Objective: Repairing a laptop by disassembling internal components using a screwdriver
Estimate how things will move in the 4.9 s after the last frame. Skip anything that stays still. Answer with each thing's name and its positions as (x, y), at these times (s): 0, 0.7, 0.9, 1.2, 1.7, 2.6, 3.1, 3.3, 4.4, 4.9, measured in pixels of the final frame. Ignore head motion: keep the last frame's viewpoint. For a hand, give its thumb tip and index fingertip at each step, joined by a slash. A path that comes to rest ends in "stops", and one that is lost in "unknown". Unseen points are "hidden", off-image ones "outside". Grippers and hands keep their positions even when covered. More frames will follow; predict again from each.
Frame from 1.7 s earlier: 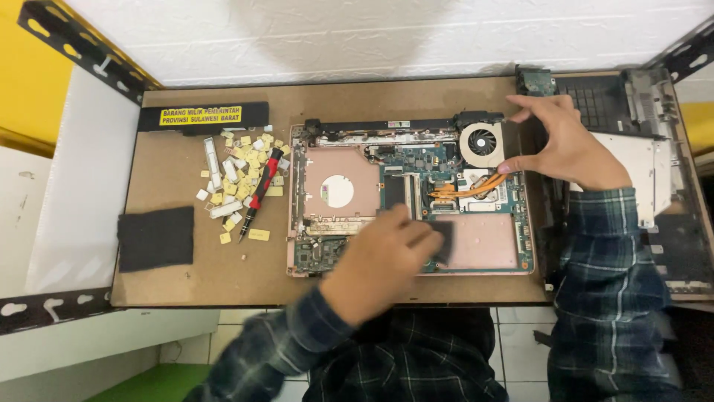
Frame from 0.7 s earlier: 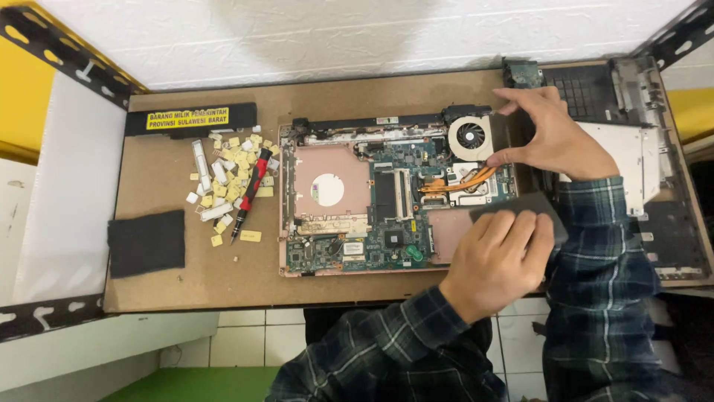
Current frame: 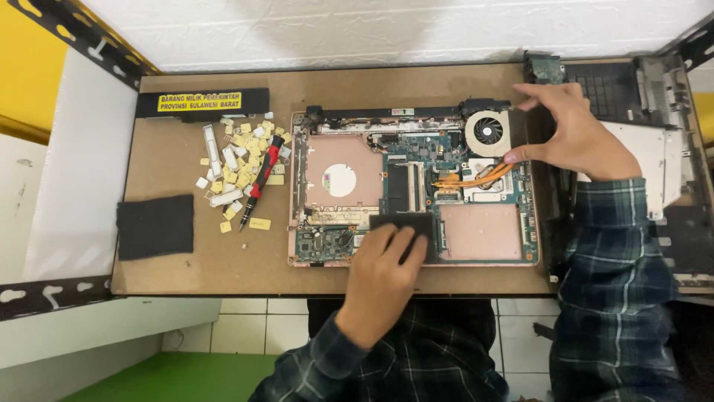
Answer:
dark gray cleaning cloth: (403, 234) (384, 250) (352, 252) (318, 251) (304, 158) (331, 207) (362, 220) (349, 232) (368, 227) (379, 208)
left hand: (412, 245)/(419, 238) (401, 270)/(406, 258) (364, 273)/(375, 259) (309, 274)/(337, 251) (279, 168)/(306, 145) (306, 222)/(331, 217) (330, 230)/(368, 212) (324, 237)/(343, 233) (344, 212)/(366, 219) (364, 215)/(377, 205)

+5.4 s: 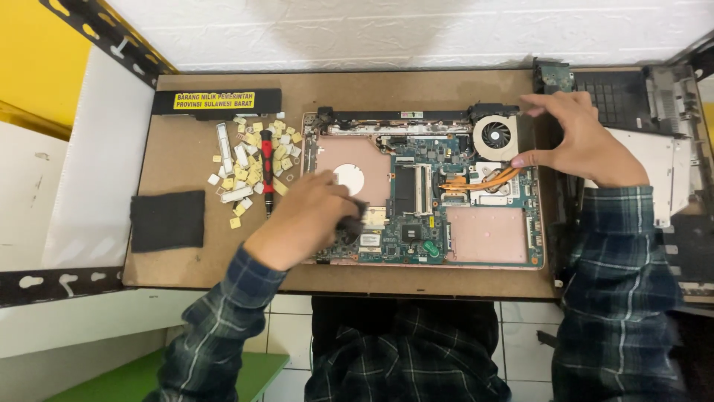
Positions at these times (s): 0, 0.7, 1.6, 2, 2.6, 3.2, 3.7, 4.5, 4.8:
dark gray cleaning cloth: (350, 220) (318, 222) (304, 168) (313, 160) (326, 159) (350, 179) (377, 177) (381, 168) (356, 165)
left hand: (344, 235)/(356, 219) (298, 229)/(320, 215) (278, 181)/(291, 163) (288, 170)/(314, 158) (319, 163)/(318, 163) (347, 201)/(347, 186) (365, 192)/(370, 186) (362, 180)/(386, 161) (356, 160)/(380, 170)

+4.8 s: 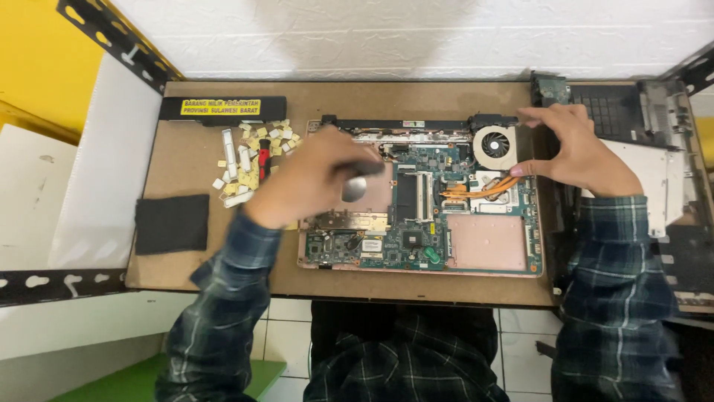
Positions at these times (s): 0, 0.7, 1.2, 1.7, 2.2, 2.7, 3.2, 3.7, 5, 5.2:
dark gray cleaning cloth: (360, 170) (202, 163) (192, 168) stops
red and black screwdriver: (264, 171) (264, 171) (261, 189) (261, 182) (277, 80) (282, 80) (292, 88) (289, 83) (267, 76) (269, 75)
left hand: (362, 165)/(385, 174) (186, 154)/(168, 133) (283, 165)/(271, 175) (272, 164)/(259, 172) (285, 87)/(277, 63) (287, 83)/(280, 73) (318, 111)/(306, 75) (315, 98)/(302, 87) (295, 89)/(281, 79) (299, 89)/(283, 81)
right hand: (513, 175)/(516, 112) (512, 180)/(514, 115) (519, 130)/(519, 95) (519, 118)/(527, 94) (509, 126)/(515, 103) (487, 131)/(494, 106) (491, 123)/(497, 99) (499, 120)/(505, 101) (500, 122)/(502, 105) (500, 122)/(500, 106)

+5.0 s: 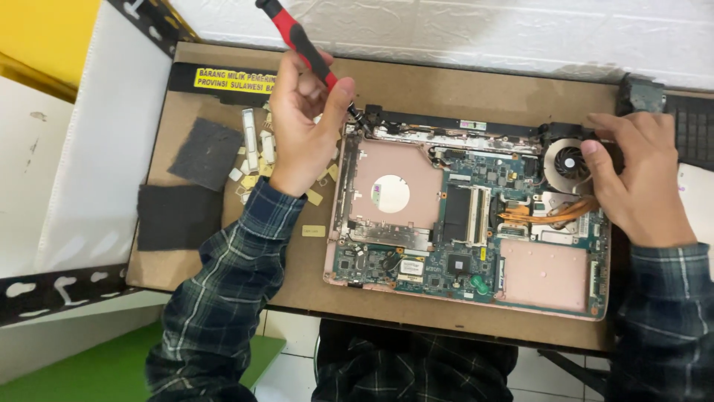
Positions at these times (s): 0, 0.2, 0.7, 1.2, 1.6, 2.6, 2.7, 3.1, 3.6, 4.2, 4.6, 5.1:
dark gray cleaning cloth: (206, 154) (206, 154) (206, 154) (206, 154) (206, 154) (206, 154) (206, 154) (206, 154) (231, 123) (519, 153) (525, 148) (532, 149)
dark gray cleaning cloth: (178, 218) (178, 218) (178, 218) (178, 218) (178, 218) (178, 218) (178, 218) (178, 218) (211, 222) (190, 214) stops
red and black screwdriver: (312, 58) (315, 57) (319, 60) (318, 58) (320, 62) (471, 144) (499, 180) (601, 128) (630, 106) (625, 109) stops
left hand: (349, 79)/(331, 64) (352, 80)/(332, 67) (359, 84)/(338, 72) (359, 83)/(338, 71) (358, 89)/(338, 73) (512, 199)/(491, 170) (541, 224)/(526, 196) (307, 139)/(289, 96) (253, 114)/(233, 106) (523, 167)/(511, 175) (520, 151)/(510, 163) (518, 152)/(524, 163)
right hand: (590, 141)/(591, 118) (589, 140)/(589, 119) (590, 141)/(590, 117) (579, 146)/(592, 125) (496, 175)/(506, 171) (503, 229)/(508, 140) (490, 232)/(499, 148) (588, 159)/(550, 138) (610, 135)/(578, 125) (607, 137)/(578, 125) (603, 139)/(573, 129) (599, 138)/(571, 127)

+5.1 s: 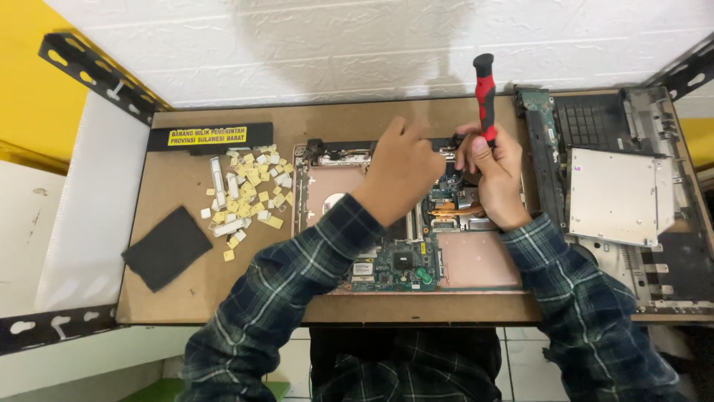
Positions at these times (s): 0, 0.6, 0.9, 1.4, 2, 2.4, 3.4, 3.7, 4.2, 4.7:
dark gray cleaning cloth: (428, 151) (425, 151) (422, 152) (397, 149) (342, 219) (325, 213) (274, 204) stops
red and black screwdriver: (486, 112) (483, 112) (483, 112) (485, 112) (482, 113) (481, 112) (448, 148) (427, 162) (375, 150) (230, 102)
left hand: (425, 155)/(429, 163) (415, 150)/(419, 163) (420, 157)/(422, 167) (398, 133)/(397, 132) (329, 217)/(337, 211) (308, 210)/(318, 210) (376, 183)/(360, 120) (431, 178)/(434, 154) (402, 169)/(406, 151) (259, 110)/(259, 102)
right hand: (477, 134)/(459, 129) (475, 134)/(457, 130) (476, 135)/(458, 132) (478, 134)/(458, 129) (473, 135)/(455, 132) (473, 134)/(455, 133) (445, 166)/(440, 159) (429, 185)/(420, 150) (428, 172)/(420, 147) (430, 166)/(429, 146)

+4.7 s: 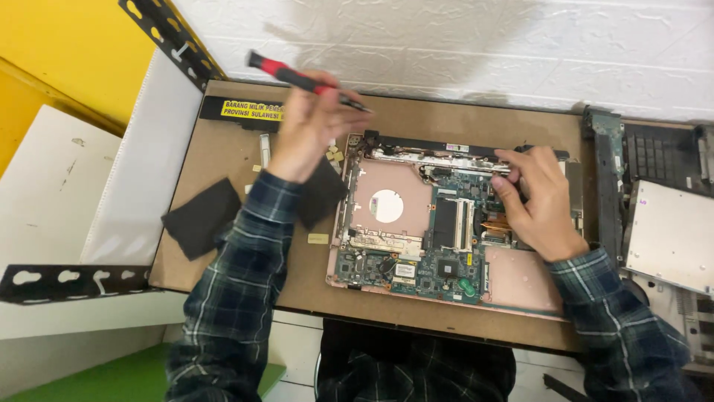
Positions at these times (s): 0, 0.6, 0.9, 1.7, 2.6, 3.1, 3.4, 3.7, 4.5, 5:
red and black screwdriver: (307, 83) (282, 87) (288, 91) (298, 90) (302, 95) (299, 93) (301, 94) (301, 94) (294, 97) (303, 103)
left hand: (335, 94)/(336, 87) (311, 93)/(307, 95) (317, 96)/(313, 96) (321, 100)/(320, 97) (328, 103)/(327, 100) (329, 103)/(326, 100) (329, 102)/(328, 99) (328, 104)/(327, 100) (321, 106)/(309, 123) (325, 108)/(320, 111)
right hand: (496, 178)/(497, 156) (492, 166)/(503, 150) (492, 167)/(500, 148) (490, 170)/(501, 152) (574, 136)/(559, 127) (567, 141)/(553, 131) (568, 140)/(552, 133) (566, 141)/(552, 133) (580, 158)/(571, 137) (581, 150)/(562, 133)

